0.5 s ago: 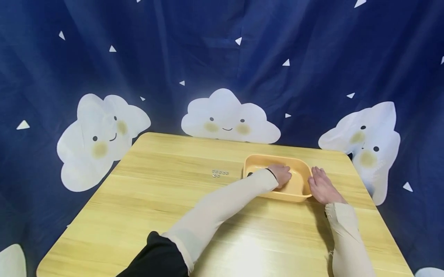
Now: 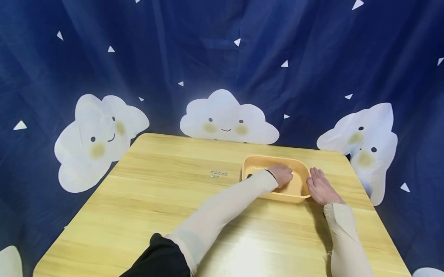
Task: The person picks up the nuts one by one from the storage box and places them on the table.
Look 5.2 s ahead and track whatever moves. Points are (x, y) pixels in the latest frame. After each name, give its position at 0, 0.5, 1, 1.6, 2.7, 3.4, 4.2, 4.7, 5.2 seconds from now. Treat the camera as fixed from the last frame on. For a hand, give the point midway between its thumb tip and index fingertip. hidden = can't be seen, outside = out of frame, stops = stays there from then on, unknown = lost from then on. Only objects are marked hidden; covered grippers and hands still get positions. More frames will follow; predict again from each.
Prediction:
small silver metal nut: (292, 174) hidden hidden hidden hidden hidden hidden (247, 172) (233, 170)
left hand: (284, 182) (283, 182) (280, 183) (280, 183) (274, 184) (263, 182) (257, 175) (248, 174) (233, 172)

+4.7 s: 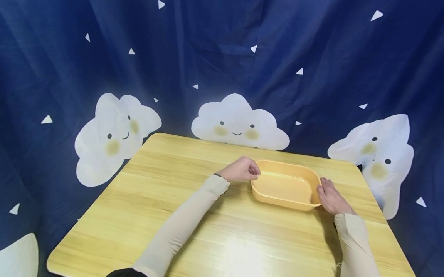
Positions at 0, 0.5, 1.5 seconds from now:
small silver metal nut: (258, 175) (244, 173) hidden
left hand: (258, 178) (243, 175) unknown

